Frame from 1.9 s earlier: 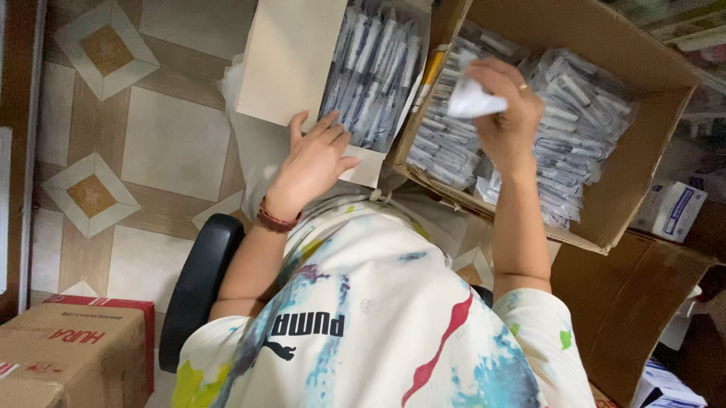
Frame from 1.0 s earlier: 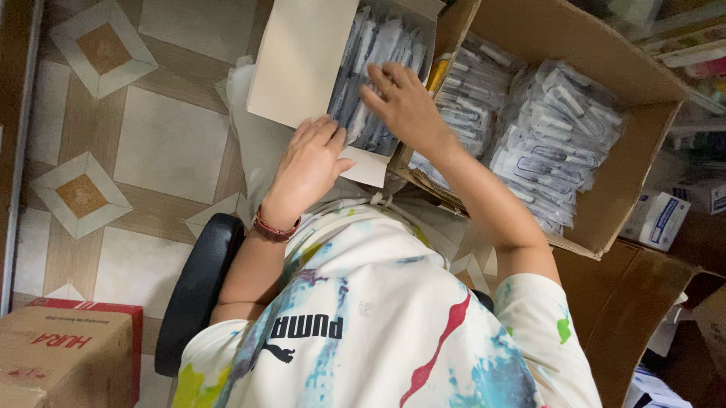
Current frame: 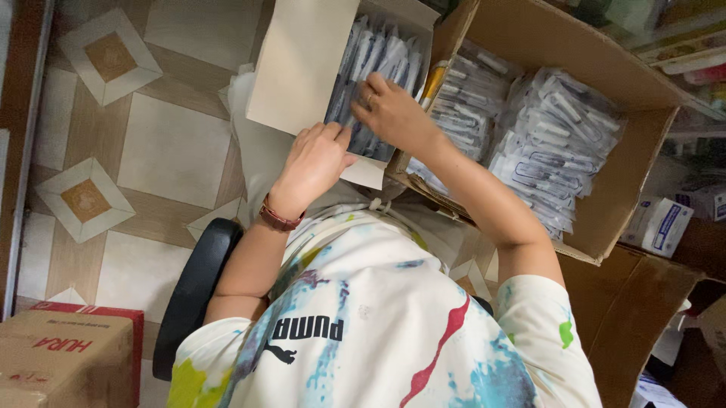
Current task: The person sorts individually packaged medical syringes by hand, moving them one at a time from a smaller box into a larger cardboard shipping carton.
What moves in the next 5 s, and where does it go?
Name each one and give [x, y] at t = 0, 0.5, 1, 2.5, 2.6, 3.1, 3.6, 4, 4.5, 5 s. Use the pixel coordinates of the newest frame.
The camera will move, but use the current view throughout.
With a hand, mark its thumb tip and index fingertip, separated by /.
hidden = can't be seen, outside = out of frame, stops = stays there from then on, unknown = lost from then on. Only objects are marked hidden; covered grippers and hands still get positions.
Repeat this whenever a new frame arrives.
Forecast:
packaged syringe: hidden hidden hidden [466, 109] [474, 112] [390, 101] [346, 88] [349, 70] [339, 85] [342, 86]
left hand: [352, 161]/[344, 142] [345, 147]/[345, 137] [343, 134]/[333, 127] [322, 119]/[322, 95] [315, 116]/[311, 92] [339, 154]/[335, 138] [331, 148]/[326, 142] [317, 147]/[311, 136] [329, 141]/[321, 145] [332, 145]/[318, 126]
right hand: [368, 118]/[356, 103] [387, 98]/[365, 84] [439, 74]/[427, 56] [481, 119]/[478, 115] [495, 120]/[490, 107] [412, 87]/[401, 78] [360, 65]/[350, 60] [377, 48]/[359, 36] [353, 66]/[339, 59] [356, 76]/[342, 66]

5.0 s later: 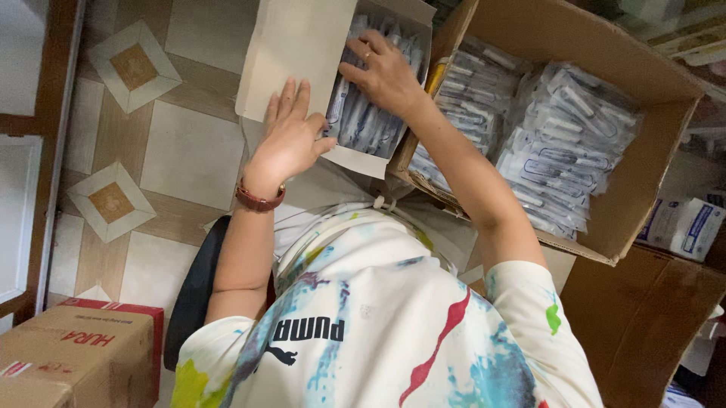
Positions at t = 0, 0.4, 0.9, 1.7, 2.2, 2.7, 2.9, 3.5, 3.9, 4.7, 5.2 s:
packaged syringe: hidden hidden hidden hidden [457, 90] [463, 85] [478, 89] [440, 106] [434, 70] [408, 81] [367, 60]
left hand: [333, 145]/[320, 127] [330, 122]/[329, 92] [323, 113]/[325, 110] [347, 65]/[345, 48] [354, 103]/[342, 69] [351, 124]/[356, 101] [349, 116]/[353, 92] [342, 113]/[345, 87] [328, 111]/[327, 83] [342, 135]/[344, 122] [347, 144]/[343, 137]
right hand: [357, 76]/[341, 66] [351, 77]/[344, 68] [354, 72]/[343, 63] [499, 64]/[496, 49] [476, 102]/[476, 77] [487, 92]/[484, 90] [505, 87]/[508, 87] [452, 134]/[464, 107] [458, 117]/[461, 97] [466, 86]/[456, 87] [393, 55]/[393, 53]

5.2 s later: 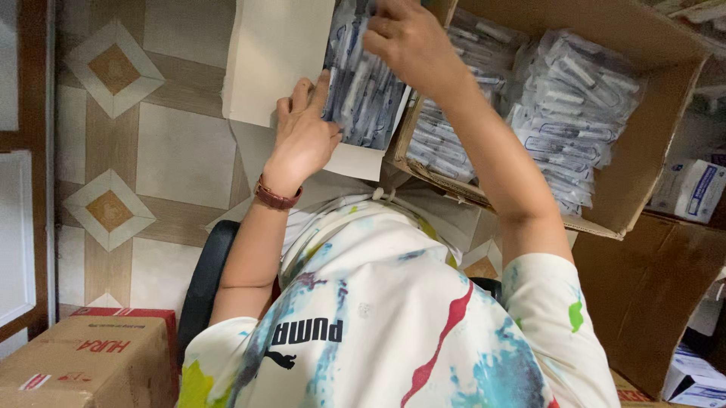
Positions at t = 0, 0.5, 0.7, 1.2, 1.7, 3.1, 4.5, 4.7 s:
packaged syringe: hidden hidden hidden [456, 89] [448, 81] [485, 123] [383, 82] [383, 78]
left hand: [339, 143]/[335, 135] [340, 118]/[345, 87] [333, 105]/[347, 70] [342, 107]/[353, 72] [431, 175]/[439, 149] [358, 125]/[363, 124] [359, 132]/[369, 101] [371, 134]/[380, 94]
right hand: [381, 46]/[381, 43] [372, 63]/[347, 49] [429, 46]/[410, 27] [476, 104]/[470, 91] [467, 89]/[465, 79] [450, 111]/[456, 97] [384, 97]/[393, 101] [395, 89]/[403, 86]

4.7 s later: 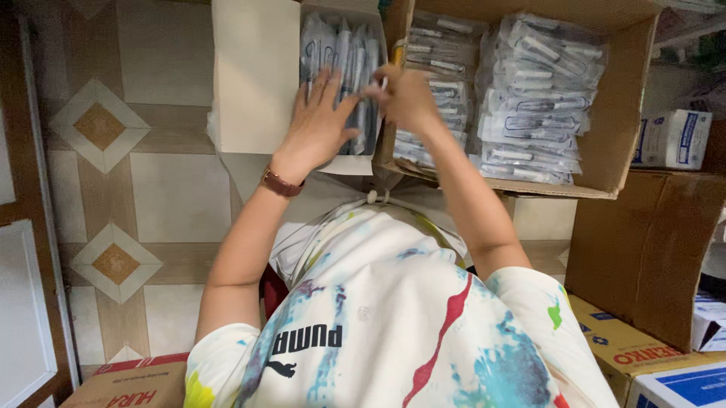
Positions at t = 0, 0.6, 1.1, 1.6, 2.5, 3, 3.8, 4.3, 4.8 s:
packaged syringe: hidden [425, 93] [422, 87] [438, 83] [361, 80] [361, 78] [357, 84] [323, 79] [316, 76]
left hand: [356, 134]/[357, 94] [356, 144]/[368, 114] [347, 126]/[348, 88] [327, 110]/[323, 77] [325, 120]/[322, 87] [304, 107]/[303, 71] [329, 110]/[325, 84] [304, 101]/[308, 97] [323, 113]/[309, 88]
right hand: [370, 87]/[378, 83] [444, 110]/[433, 98] [429, 98]/[427, 88] [452, 90]/[453, 84] [388, 77]/[358, 63] [386, 71]/[355, 59] [379, 86]/[351, 71] [333, 80]/[316, 69] [325, 79]/[315, 71]

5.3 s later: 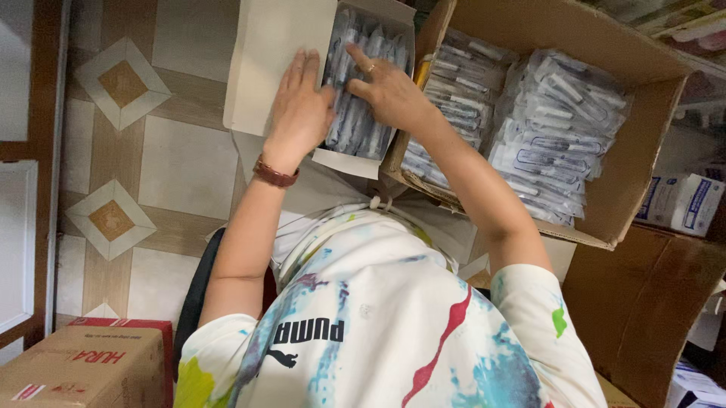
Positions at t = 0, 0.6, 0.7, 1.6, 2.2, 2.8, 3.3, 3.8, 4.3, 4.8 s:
packaged syringe: hidden hidden hidden [449, 96] [442, 118] [386, 96] [382, 97] [386, 89] stops
left hand: [330, 114]/[327, 98] [363, 107]/[360, 58] [363, 106]/[354, 56] [363, 107]/[370, 72] [356, 129]/[369, 102] [353, 130]/[366, 107] [365, 132]/[365, 101] [366, 135]/[360, 85] [365, 126]/[365, 78] [331, 111]/[329, 80]
right hand: [371, 98]/[353, 87] [466, 66]/[459, 56] [495, 72]/[487, 61] [469, 105]/[461, 96] [452, 116]/[441, 99] [391, 100]/[379, 84] [393, 106]/[379, 95] [479, 67]/[476, 53] [460, 109]/[459, 99] [481, 107]/[469, 96]

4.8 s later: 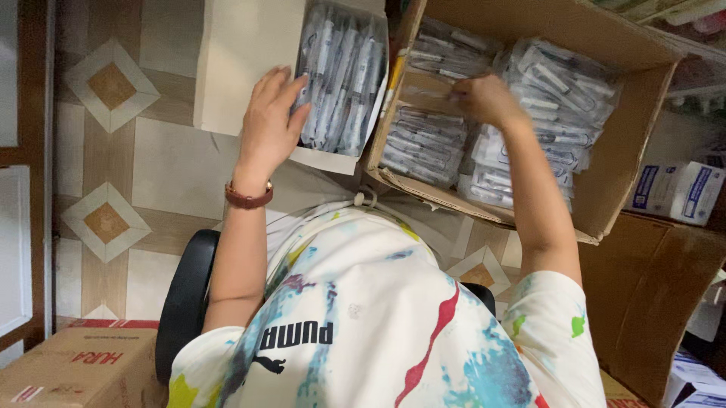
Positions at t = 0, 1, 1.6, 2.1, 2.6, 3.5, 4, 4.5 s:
packaged syringe: [438, 92] [349, 92] hidden hidden hidden hidden hidden hidden
packaged syringe: hidden hidden hidden [445, 64] [440, 55] [476, 65] [370, 77] [359, 77]
left hand: [306, 109]/[303, 77] [327, 135]/[329, 105] [354, 125]/[359, 69] [361, 115]/[367, 59] [361, 115]/[368, 55] [330, 115]/[334, 79] [327, 128]/[335, 79] [324, 127]/[334, 84]
right hand: [467, 99]/[455, 89] [361, 89]/[348, 77] [404, 70]/[388, 44] [478, 78]/[474, 63] [467, 48]/[471, 46] [494, 86]/[495, 65] [351, 104]/[390, 51] [341, 119]/[345, 77]

